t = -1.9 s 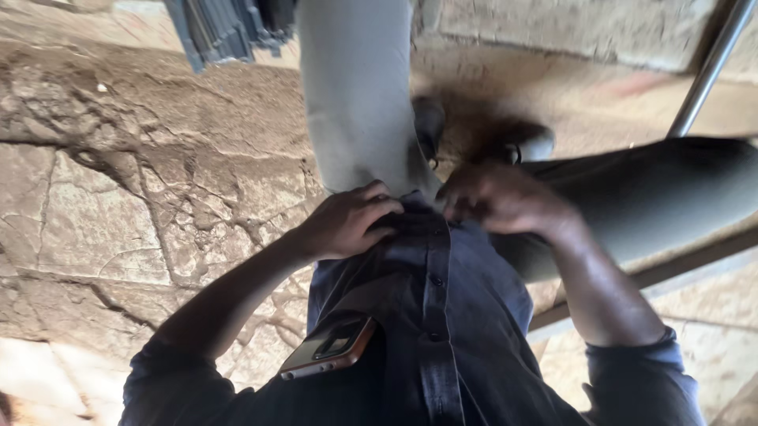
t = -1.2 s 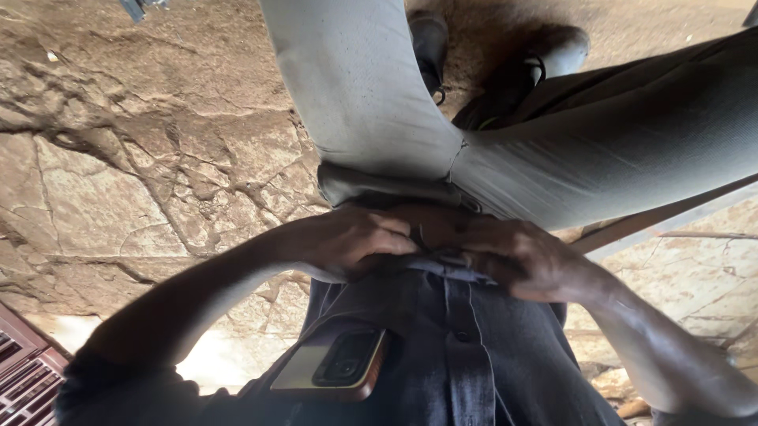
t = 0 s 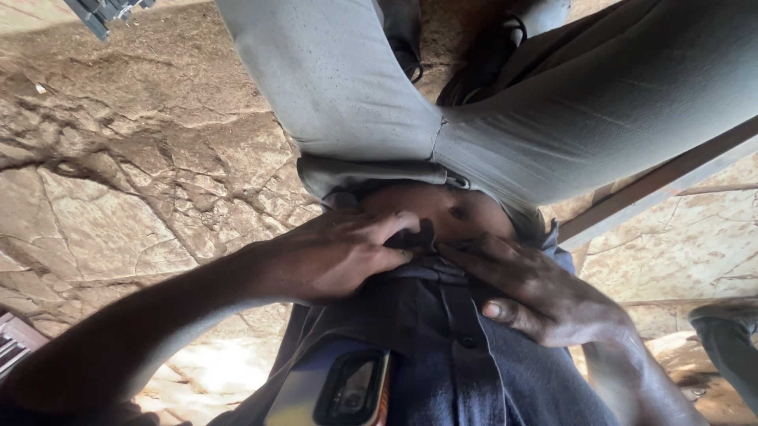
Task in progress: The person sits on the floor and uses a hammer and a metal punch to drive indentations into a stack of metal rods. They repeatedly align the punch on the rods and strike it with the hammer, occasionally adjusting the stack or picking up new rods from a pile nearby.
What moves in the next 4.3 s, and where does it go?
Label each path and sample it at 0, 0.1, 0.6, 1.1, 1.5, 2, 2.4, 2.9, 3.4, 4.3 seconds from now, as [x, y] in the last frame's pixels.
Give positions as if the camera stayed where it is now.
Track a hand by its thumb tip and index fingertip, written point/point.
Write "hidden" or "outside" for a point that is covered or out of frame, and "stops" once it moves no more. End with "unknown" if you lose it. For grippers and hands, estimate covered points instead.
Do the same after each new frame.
left hand: [392, 269]/[416, 257] [392, 273]/[411, 262] [378, 251]/[395, 262] [379, 250]/[384, 263] [373, 250]/[380, 264] [403, 229]/[428, 231] [366, 118]/[365, 70] outside outside outside
right hand: [488, 315]/[457, 251] [486, 314]/[454, 253] [471, 282]/[434, 237] [472, 296]/[435, 241] [472, 292]/[450, 236] [460, 265]/[438, 220] [498, 52]/outside outside outside outside

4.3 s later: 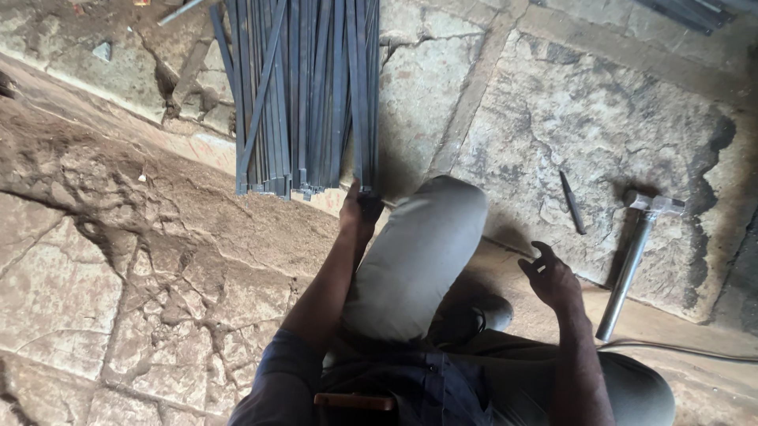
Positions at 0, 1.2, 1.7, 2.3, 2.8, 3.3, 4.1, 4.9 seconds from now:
pointed metal punch: [572, 202] [572, 202] [572, 202] [572, 202] [572, 202] [572, 202] [592, 190] [679, 248]
small bunch of flat metal strips: [366, 89] [375, 87] [372, 92] [353, 82] [376, 76] [413, 90] [540, 96] [596, 152]
left hand: [355, 183]/[367, 188] [373, 155]/[372, 155] [374, 166]/[376, 167] [347, 164]/[348, 168] [358, 121]/[370, 140] [394, 175]/[396, 165] [460, 219]/[470, 199] [532, 220]/[540, 209]
right hand: [521, 262]/[536, 242] [522, 267]/[533, 251] [521, 268]/[532, 252] [526, 266]/[534, 252] [535, 264]/[540, 250] [588, 256]/[603, 245] [614, 224]/[626, 213] [675, 263]/[699, 261]

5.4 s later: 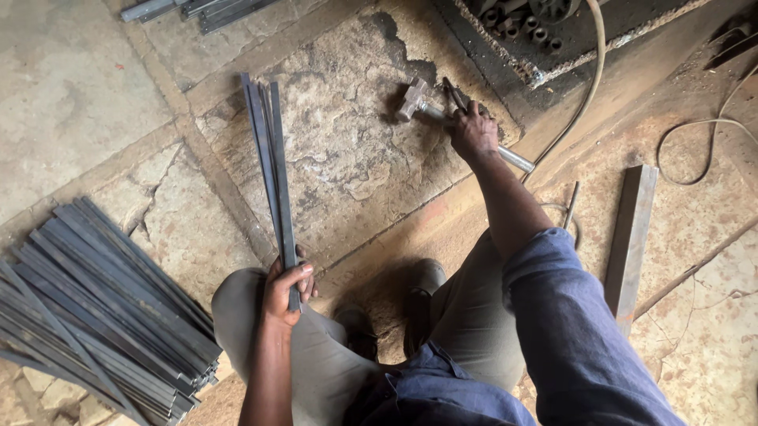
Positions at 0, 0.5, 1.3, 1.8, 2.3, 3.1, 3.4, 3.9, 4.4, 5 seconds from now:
steel-handled hammer: [464, 130] [490, 121] [477, 109] stops
pointed metal punch: [458, 99] [495, 100] [472, 90] stops
small bunch of flat metal strips: [276, 192] [281, 191] [361, 188] [359, 195] [356, 182] [334, 183] stops
left hand: [307, 269]/[304, 254] [310, 268]/[308, 254] [330, 296]/[317, 263] [304, 247]/[292, 223] [311, 248]/[274, 211] [317, 270]/[268, 235] [322, 267]/[268, 235] [328, 263]/[276, 243] [266, 267]/[257, 257] [275, 267]/[262, 252]
right hand: [449, 130]/[456, 118] [481, 114]/[490, 110] [378, 169]/[347, 180] [375, 184]/[355, 189] [357, 188]/[348, 200] [350, 215]/[338, 175] [346, 216]/[340, 177] [350, 223]/[341, 183] [371, 190]/[366, 171] [372, 189]/[360, 172]

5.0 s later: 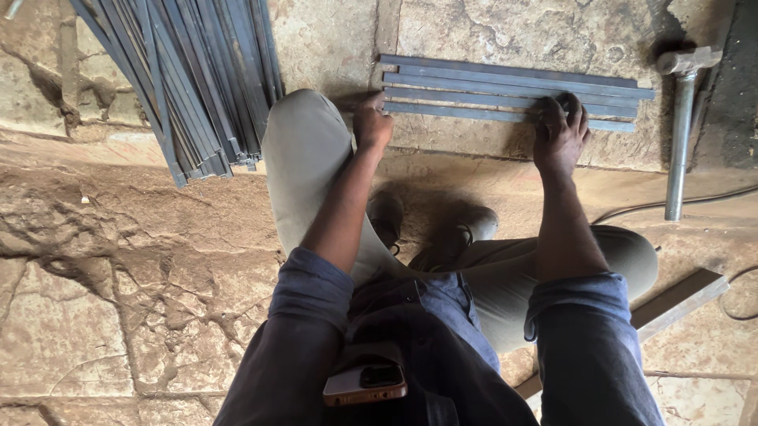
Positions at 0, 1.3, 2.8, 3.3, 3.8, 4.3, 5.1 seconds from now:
left hand: [387, 116]/[388, 93] [409, 118]/[405, 93] [388, 71]/[386, 38] [383, 77]/[387, 52] [381, 81]/[383, 64] [380, 79]/[385, 58] [382, 80]/[382, 64]
right hand: [536, 126]/[545, 100] [551, 125]/[561, 101] [530, 90]/[552, 52] [546, 86]/[554, 58] [550, 79]/[565, 66] [546, 80]/[554, 70] [550, 90]/[553, 78]

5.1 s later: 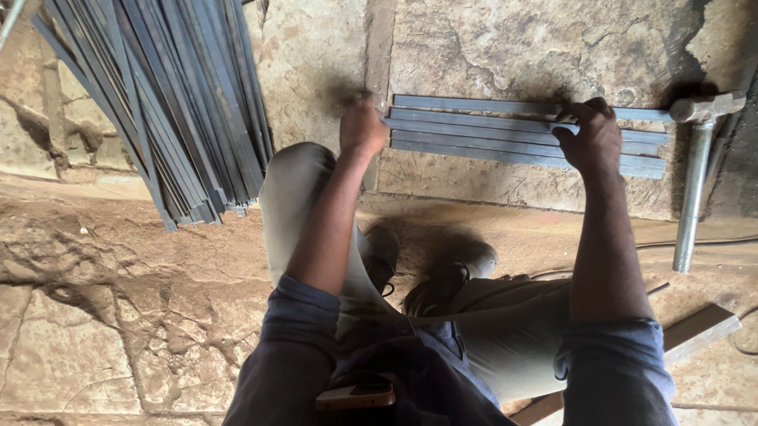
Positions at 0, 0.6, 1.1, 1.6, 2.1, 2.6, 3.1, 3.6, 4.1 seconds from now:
small bunch of flat metal strips: [529, 136] [526, 132] [531, 133] [527, 132] [528, 126] [538, 132] [547, 137] [537, 136] [537, 136]
left hand: [375, 119]/[376, 102] [379, 107]/[384, 99] [376, 113]/[381, 102] [374, 121]/[381, 115] [395, 115]/[381, 90] [429, 153]/[432, 93] [440, 128]/[428, 75] [407, 78]/[373, 51] [406, 81]/[371, 55]
right hand: [554, 132]/[558, 119] [559, 133]/[565, 111] [572, 153]/[572, 130] [570, 152]/[568, 133] [556, 153]/[569, 109] [512, 165]/[548, 102] [484, 169]/[512, 118] [380, 383]/[371, 376] [390, 386]/[366, 374]

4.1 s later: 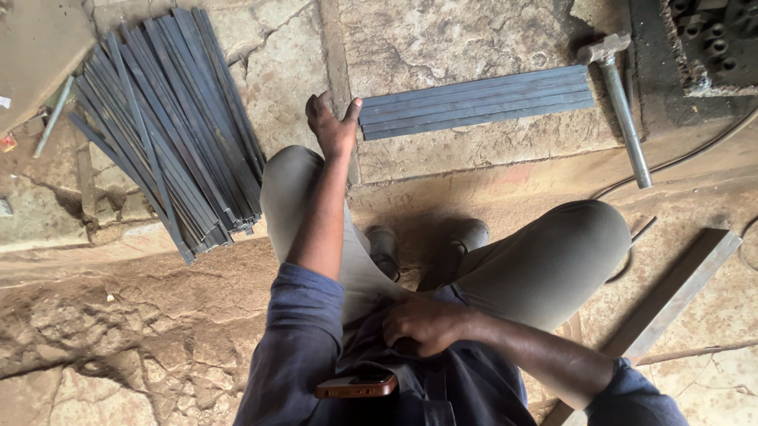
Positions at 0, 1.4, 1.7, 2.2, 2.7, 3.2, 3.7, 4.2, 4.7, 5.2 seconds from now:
steel-handled hammer: [622, 110] [622, 110] [622, 110] [622, 110] [622, 110] [622, 110] [622, 110] [622, 110] [611, 86] [611, 87]
pointed metal punch: [632, 85] [632, 85] [632, 85] [632, 85] [626, 117] [634, 131] [527, 98] [321, 98] [329, 106] [333, 107]
left hand: [360, 103]/[328, 91] [360, 122]/[321, 114] [349, 113]/[321, 103] [344, 122]/[324, 114] [362, 129]/[336, 110] [371, 130]/[341, 110] [472, 131]/[459, 80] [325, 88]/[325, 88] [340, 99]/[333, 98] [345, 101]/[336, 98]
right hand: [412, 352]/[387, 346] [423, 296]/[408, 284] [586, 263]/[568, 228] [633, 256]/[629, 251] [626, 119]/[640, 118] [643, 123]/[646, 125] [539, 81]/[543, 62] [511, 45]/[516, 24] [608, 107]/[620, 95] [601, 110]/[618, 95]

